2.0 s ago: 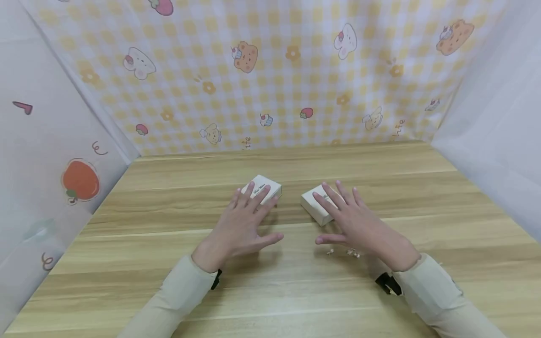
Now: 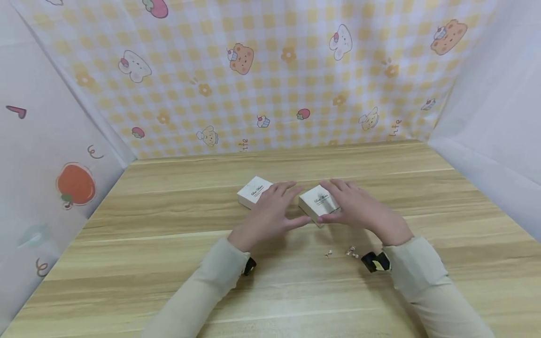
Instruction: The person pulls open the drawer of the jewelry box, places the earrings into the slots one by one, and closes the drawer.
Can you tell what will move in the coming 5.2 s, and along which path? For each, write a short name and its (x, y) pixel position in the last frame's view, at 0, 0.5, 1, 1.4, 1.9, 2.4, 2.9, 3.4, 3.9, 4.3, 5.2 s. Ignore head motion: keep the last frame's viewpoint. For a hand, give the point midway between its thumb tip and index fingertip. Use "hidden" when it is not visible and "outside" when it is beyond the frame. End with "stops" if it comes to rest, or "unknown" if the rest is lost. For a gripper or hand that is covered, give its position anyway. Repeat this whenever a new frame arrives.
white jewelry box sleeve: (319, 203) (320, 203) (320, 201) (320, 203) (319, 203) (318, 205) (314, 207) (309, 210) (304, 214) (301, 216) (298, 223)
right hand: (318, 201) (320, 202) (319, 204) (318, 207) (318, 207) (317, 209) (313, 213) (309, 216) (306, 219) (303, 222) (297, 226)

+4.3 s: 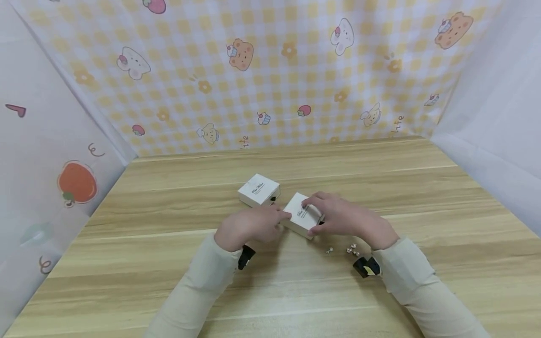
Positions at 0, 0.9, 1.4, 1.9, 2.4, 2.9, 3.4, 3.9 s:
white jewelry box sleeve: (302, 214) (298, 221) (296, 222) (290, 224) (282, 229) (273, 236) stops
left hand: (283, 223) (293, 218) (292, 219) (283, 223) (273, 229) (261, 239) stops
right hand: (303, 220) (298, 224) (299, 223) (298, 224) (291, 229) (281, 235) stops

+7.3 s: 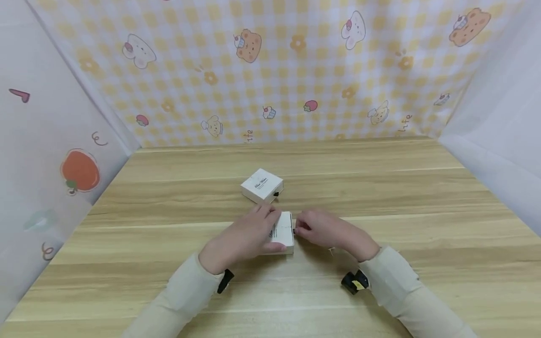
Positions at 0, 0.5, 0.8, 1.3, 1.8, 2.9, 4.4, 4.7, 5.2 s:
black-lined jewelry box drawer: (292, 232) (294, 230) (295, 231) (297, 231) (300, 231) (306, 231) (312, 231) stops
left hand: (280, 232) (280, 233) (280, 232) (280, 233) (280, 232) (280, 233) (280, 235) (281, 233) (295, 228)
right hand: (294, 235) (297, 234) (300, 234) (306, 233) (310, 233) (321, 231) (336, 234) stops

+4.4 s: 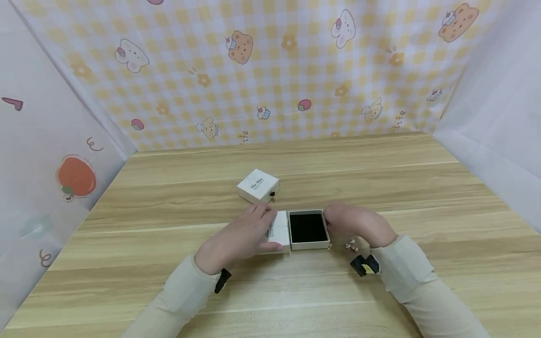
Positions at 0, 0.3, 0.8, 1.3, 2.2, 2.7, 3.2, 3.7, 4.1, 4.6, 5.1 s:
left hand: (276, 234) (276, 232) (290, 226) (297, 227) stops
right hand: (331, 231) (330, 231) (331, 231) (329, 233) (327, 230) (327, 226) (332, 225) (339, 224) (350, 232) (352, 237) (354, 237)

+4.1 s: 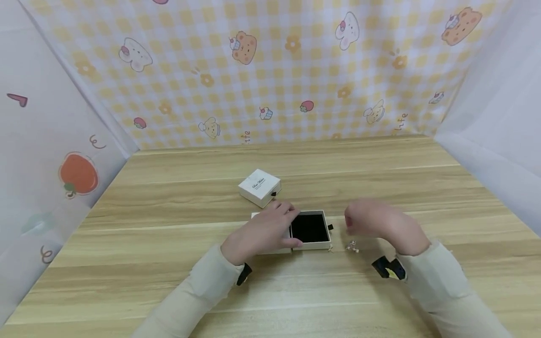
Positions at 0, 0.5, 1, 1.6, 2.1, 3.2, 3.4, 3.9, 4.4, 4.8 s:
small stud earring: (353, 242) (353, 242) (353, 242) (353, 239) hidden (325, 212) (321, 212) (311, 212) (305, 210) (302, 210)
right hand: (352, 234) (354, 238) (355, 239) (354, 235) (350, 227) (327, 214) (322, 214) (314, 214) (306, 212) (305, 212)

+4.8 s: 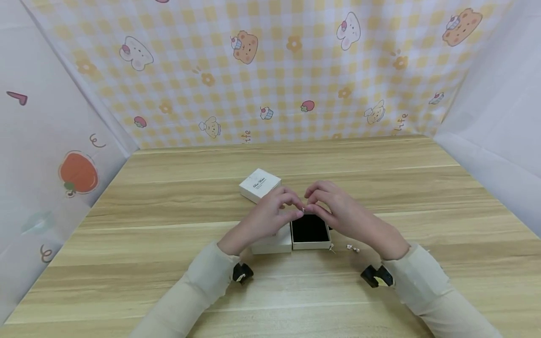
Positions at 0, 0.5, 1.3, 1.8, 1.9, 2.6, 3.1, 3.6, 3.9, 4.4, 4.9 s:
left hand: (301, 213) (300, 215) (298, 216) (299, 216) (298, 215) (298, 216) (298, 215) (299, 217) (300, 225) stops

